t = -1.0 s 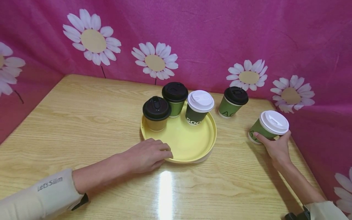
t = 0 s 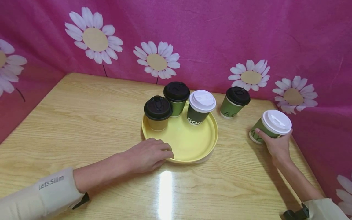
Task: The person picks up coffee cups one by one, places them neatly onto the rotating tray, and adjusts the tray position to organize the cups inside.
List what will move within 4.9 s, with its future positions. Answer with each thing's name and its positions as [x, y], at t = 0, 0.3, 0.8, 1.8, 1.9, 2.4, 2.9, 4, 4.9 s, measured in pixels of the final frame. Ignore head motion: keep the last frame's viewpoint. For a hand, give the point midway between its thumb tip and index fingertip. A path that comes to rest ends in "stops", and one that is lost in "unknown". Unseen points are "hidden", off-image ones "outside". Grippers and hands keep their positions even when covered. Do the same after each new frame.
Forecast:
green cup with white lid: [270, 127] [270, 126] [266, 124] [252, 123] [250, 123] [241, 124] [231, 124] [208, 127] [203, 128]
right hand: [268, 125] [268, 124] [260, 121] [243, 123] [241, 124] [233, 125] [225, 124] [206, 127] [201, 128]

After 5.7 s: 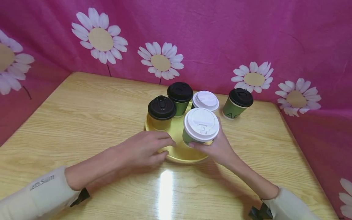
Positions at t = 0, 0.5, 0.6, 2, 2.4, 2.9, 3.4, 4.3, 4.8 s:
green cup with white lid: [200, 128] [196, 129] [195, 129] [182, 130] [179, 131] [176, 132] stops
left hand: [173, 148] [171, 136] [172, 134] [180, 135] [179, 136] stops
right hand: [199, 128] [195, 128] [194, 129] [183, 129] [179, 130] [176, 131] [174, 132] [173, 132] [179, 133]

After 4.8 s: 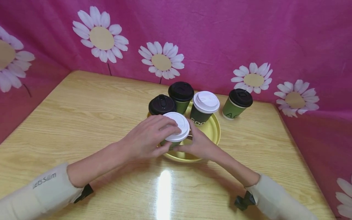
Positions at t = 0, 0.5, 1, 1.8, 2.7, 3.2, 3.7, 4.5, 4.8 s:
green cup with white lid: [174, 131] [174, 131] [174, 131] [175, 131] [173, 129] [171, 128] [169, 126] [167, 124] [167, 123]
brown cup with black lid: [162, 107] [162, 107] [162, 107] [162, 107] [162, 107] [162, 107] [162, 107] [169, 100] [169, 100]
green cup with black lid: [181, 98] [181, 98] [181, 98] [181, 98] [181, 98] [181, 98] [181, 98] [193, 99] [193, 99]
dark lettered cup with white lid: [204, 109] [204, 109] [204, 109] [204, 108] [207, 110] [208, 111] [209, 113] [210, 115] [211, 116]
left hand: [177, 136] [177, 136] [177, 136] [177, 136] [174, 135] [173, 133] [171, 130] [169, 129] [168, 128]
right hand: [179, 132] [194, 132] [203, 139] [204, 153] [200, 152] [198, 154] [195, 156] [191, 156] [190, 156]

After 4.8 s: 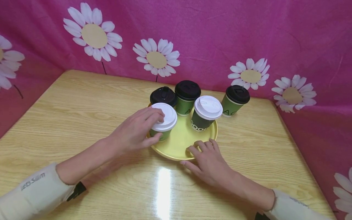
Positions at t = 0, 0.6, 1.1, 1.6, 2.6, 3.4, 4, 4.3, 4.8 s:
green cup with white lid: [162, 122] [162, 121] [161, 121] [160, 120] [160, 118] stops
brown cup with black lid: [163, 98] [165, 98] [166, 98] [167, 97] [169, 97] stops
left hand: [164, 127] [163, 126] [163, 125] [163, 124] [162, 121] [169, 128] [176, 153] [175, 154] [173, 154]
right hand: [187, 155] [185, 155] [184, 156] [183, 156] [181, 156] stops

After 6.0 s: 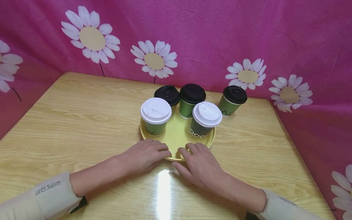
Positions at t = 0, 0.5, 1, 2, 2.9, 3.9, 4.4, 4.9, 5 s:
right hand: [179, 157] [201, 139] [220, 129] [234, 115] [234, 112] [233, 111] [232, 107] [232, 104] [232, 104]

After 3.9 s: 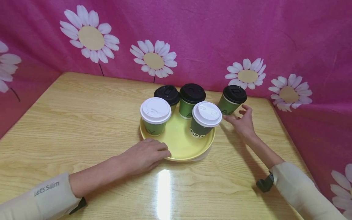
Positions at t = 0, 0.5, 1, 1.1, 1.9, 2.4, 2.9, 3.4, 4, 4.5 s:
green cup with black lid: [233, 100] [233, 100] [233, 100] [233, 100] [232, 100] [233, 100] [234, 100] [233, 101] [240, 103] [243, 108]
right hand: [233, 110] [232, 107] [232, 104] [232, 103] [230, 101] [231, 99] [232, 99] [232, 100] [238, 101] [242, 106]

